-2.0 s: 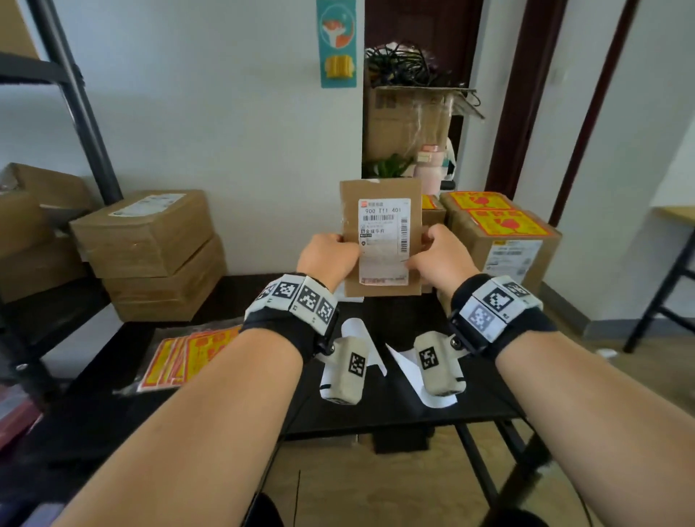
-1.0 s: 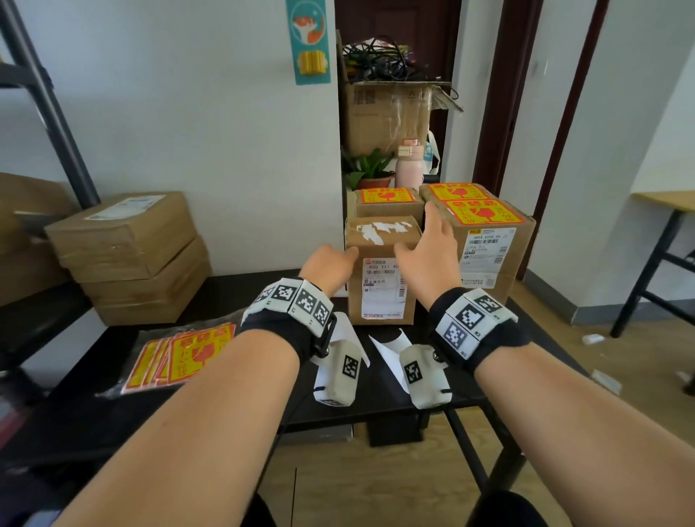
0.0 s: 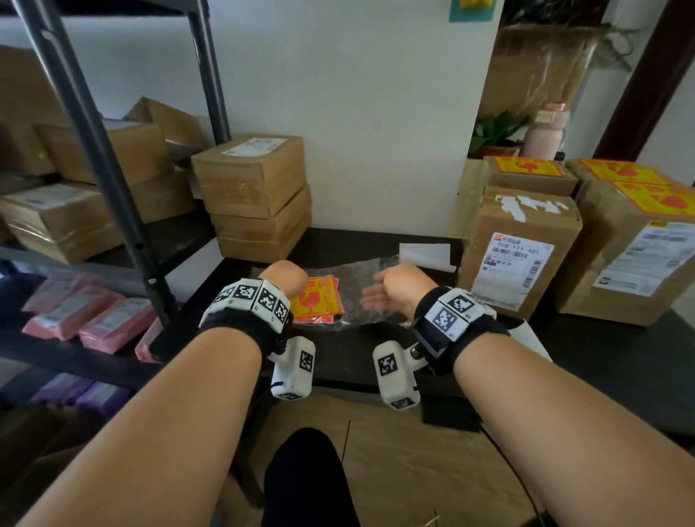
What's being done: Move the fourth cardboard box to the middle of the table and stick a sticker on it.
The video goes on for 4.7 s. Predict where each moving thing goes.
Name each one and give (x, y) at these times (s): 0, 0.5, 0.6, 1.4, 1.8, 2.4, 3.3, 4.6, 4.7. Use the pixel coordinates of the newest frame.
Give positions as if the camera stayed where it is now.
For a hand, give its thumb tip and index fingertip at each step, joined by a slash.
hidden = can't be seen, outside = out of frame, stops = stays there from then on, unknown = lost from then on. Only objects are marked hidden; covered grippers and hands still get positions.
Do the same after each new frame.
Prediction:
red and yellow fragile sticker: (317, 297) (317, 297) (317, 297) (328, 285) (364, 270) (495, 229) (559, 296) (543, 297) (542, 298)
left hand: (297, 282)/(293, 282) (296, 294)/(288, 297) (296, 297)/(290, 299) (303, 304)/(293, 295) (313, 286)/(304, 286) (425, 237)/(429, 237) (499, 263)/(501, 261) (498, 269)/(490, 253) (499, 268)/(490, 254)
right hand: (381, 282)/(374, 287) (350, 297)/(349, 296) (340, 301)/(344, 303) (352, 281)/(353, 285) (388, 239)/(377, 238) (542, 199)/(521, 187) (513, 271)/(504, 268) (506, 267)/(502, 265) (508, 267)/(503, 264)

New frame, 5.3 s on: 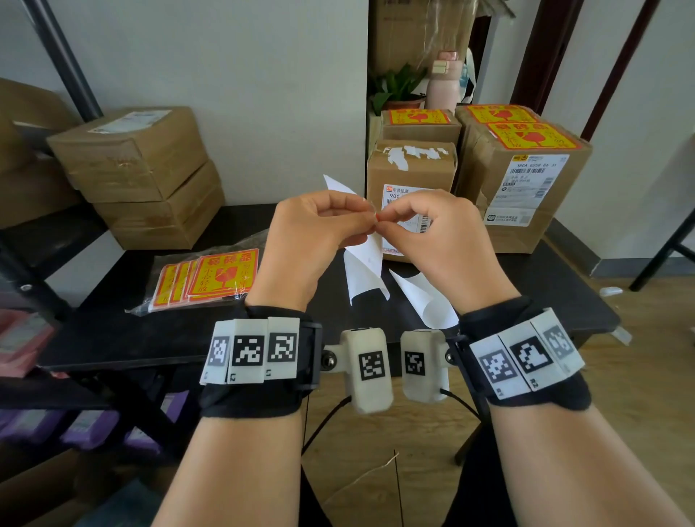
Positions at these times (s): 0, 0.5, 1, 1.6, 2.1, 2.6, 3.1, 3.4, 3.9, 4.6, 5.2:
red and yellow fragile sticker: (358, 223) (367, 234) (387, 215) (389, 177) (394, 178) (384, 182) (379, 153) (376, 148) (396, 122) (419, 117) (413, 144)
white sticker backing paper: hidden hidden (369, 211) (328, 194) (322, 230) (342, 248) stops
left hand: (373, 216)/(371, 209) (378, 216)/(377, 205) (351, 206)/(363, 198) (284, 213)/(294, 204) (286, 218)/(296, 206) (340, 178)/(343, 166) (383, 187)/(363, 164) (350, 156)/(352, 156) (356, 123)/(363, 125) (384, 116)/(363, 100) (385, 138)/(364, 119)
right hand: (376, 216)/(376, 213) (387, 213)/(379, 213) (410, 199)/(403, 198) (435, 178)/(427, 172) (436, 175)/(429, 168) (419, 174)/(411, 166) (407, 150)/(400, 143) (393, 139)/(394, 136) (435, 127)/(433, 123) (451, 118)/(465, 102) (447, 137)/(455, 117)

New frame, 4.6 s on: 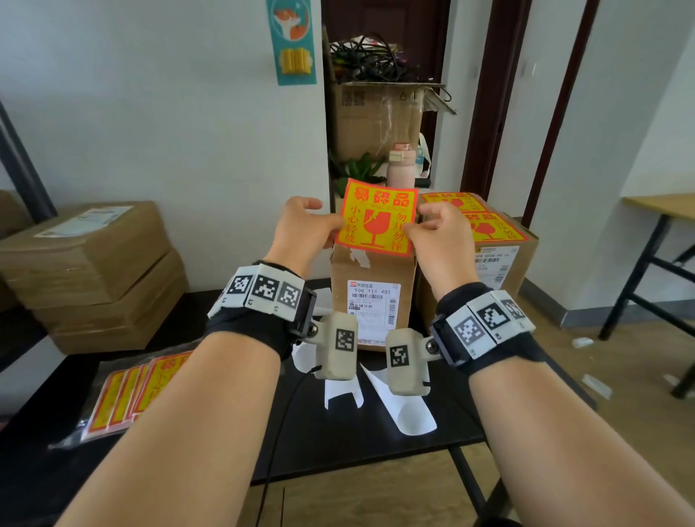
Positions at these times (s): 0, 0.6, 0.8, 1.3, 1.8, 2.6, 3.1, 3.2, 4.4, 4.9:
red and yellow fragile sticker: (377, 218) (374, 240) (374, 240) (375, 240) (374, 242) (379, 245) (382, 246) (379, 246) (387, 238) (386, 239)
left hand: (343, 219)/(322, 203) (346, 235)/(325, 216) (345, 237)/(326, 217) (345, 234)/(329, 217) (346, 237)/(341, 225) (363, 242)/(366, 236) (384, 253)/(373, 234) (382, 273)/(372, 238) (388, 271)/(379, 226) (381, 251)/(379, 233)
right hand: (406, 219)/(418, 204) (405, 233)/(411, 214) (404, 236)/(408, 216) (405, 238)/(406, 219) (400, 240)/(402, 220) (396, 242)/(396, 236) (422, 232)/(411, 221) (436, 228)/(427, 216) (418, 266)/(394, 234) (406, 239)/(396, 240)

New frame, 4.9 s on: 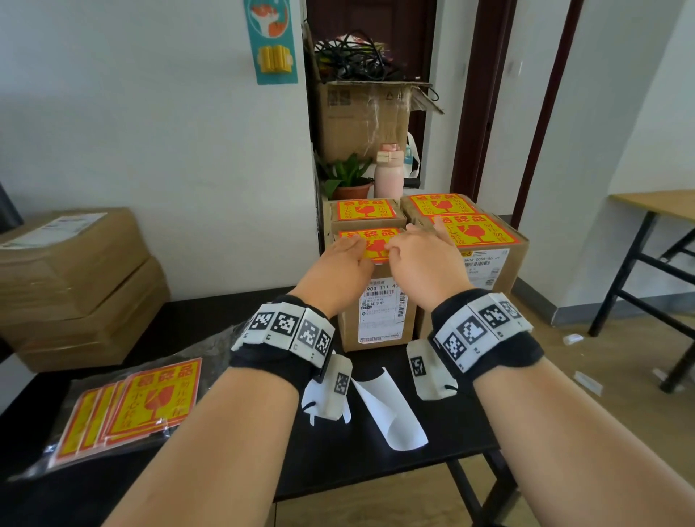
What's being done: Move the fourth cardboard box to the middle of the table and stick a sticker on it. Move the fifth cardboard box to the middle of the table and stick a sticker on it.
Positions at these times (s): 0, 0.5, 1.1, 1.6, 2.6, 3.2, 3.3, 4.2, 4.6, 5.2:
cardboard box with yellow-cornered shipping label: (65, 263) (65, 263) (65, 263) (65, 263) (75, 255) (135, 184) (169, 173) (351, 309) (356, 323) (336, 306)
left hand: (367, 257)/(365, 237) (363, 244)/(365, 246) (362, 236)/(364, 233) (142, 219)/(156, 193) outside (37, 236)/(27, 218) (75, 247)/(59, 230) (295, 384)/(285, 363) (309, 390)/(305, 375) (290, 375)/(280, 361)
right hand: (392, 244)/(383, 245) (403, 241)/(391, 244) (395, 245)/(381, 236) (271, 227)/(252, 198) (55, 245)/(82, 277) (151, 238)/(170, 229) (182, 250)/(204, 217) (370, 375)/(386, 346) (385, 374)/(394, 355) (378, 358)/(387, 345)

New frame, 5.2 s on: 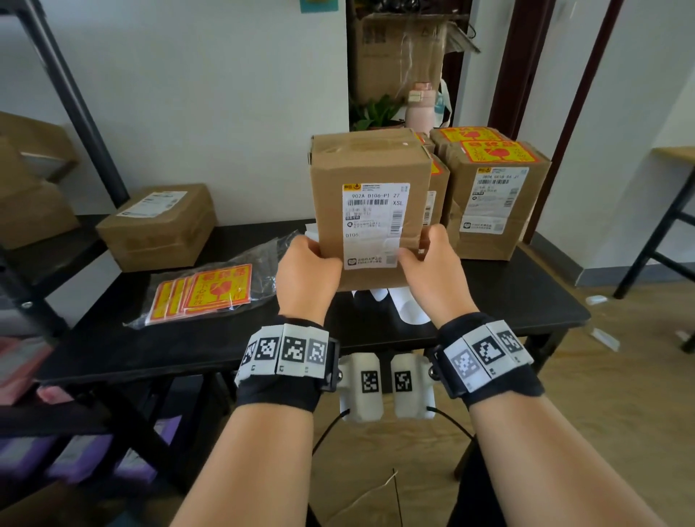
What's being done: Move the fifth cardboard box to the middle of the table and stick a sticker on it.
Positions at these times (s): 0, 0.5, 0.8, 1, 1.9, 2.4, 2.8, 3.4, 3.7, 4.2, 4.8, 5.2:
cardboard box with yellow-cornered shipping label: (369, 210) (337, 243) (340, 263) (351, 262) (363, 238) stops
red and yellow fragile sticker: (219, 288) (219, 288) (219, 288) (219, 288) (219, 288) (219, 288) (219, 288) (219, 288) (214, 293) (239, 254) (277, 245) (334, 270)
left hand: (332, 257)/(323, 247) (303, 287)/(286, 272) (301, 308)/(288, 291) (314, 307)/(298, 289) (271, 273)/(274, 255) (198, 300)/(190, 285) (191, 311)/(198, 302) (175, 319)/(186, 299) (180, 318)/(187, 302) (190, 312)/(192, 306) (208, 235)/(200, 229) (282, 262)/(274, 245)
right hand: (404, 245)/(412, 236) (374, 276)/(383, 266) (375, 293)/(383, 279) (382, 295)/(393, 283) (388, 248)/(390, 245) (260, 271)/(258, 254) unknown

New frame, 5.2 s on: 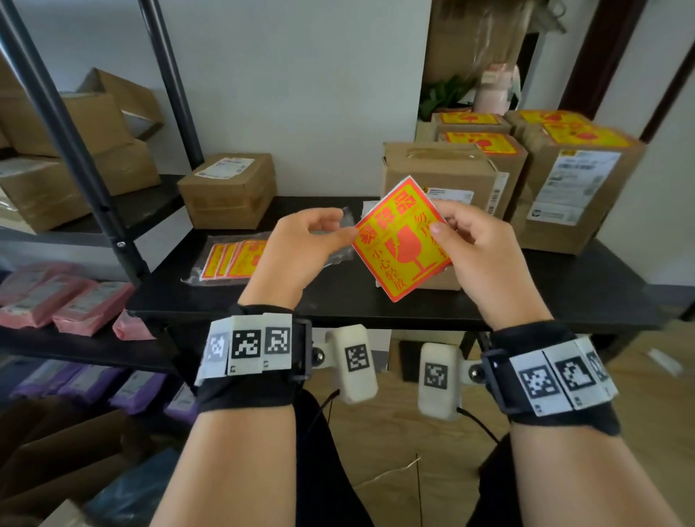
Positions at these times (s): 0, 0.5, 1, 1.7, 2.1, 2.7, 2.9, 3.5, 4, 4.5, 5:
red and yellow fragile sticker: (403, 238) (431, 248) (444, 235) (454, 236) (447, 248) (440, 247) (439, 246) (428, 263) (413, 276) (420, 275) (422, 274)
left hand: (357, 223)/(348, 208) (381, 239)/(384, 242) (399, 246)/(404, 244) (423, 250)/(434, 250) (428, 251)/(437, 252) (421, 251)/(429, 253) (422, 248)/(426, 250) (414, 250)/(423, 260) (409, 259)/(416, 267) (413, 263)/(417, 266) (417, 269)/(422, 272)
right hand: (433, 220)/(415, 201) (467, 231)/(454, 215) (427, 255)/(426, 246) (461, 257)/(461, 255) (472, 254)/(467, 250) (464, 252)/(459, 250) (464, 249)/(459, 248) (435, 265)/(437, 252) (419, 266)/(410, 261) (418, 271)/(414, 267) (425, 269)/(418, 268)

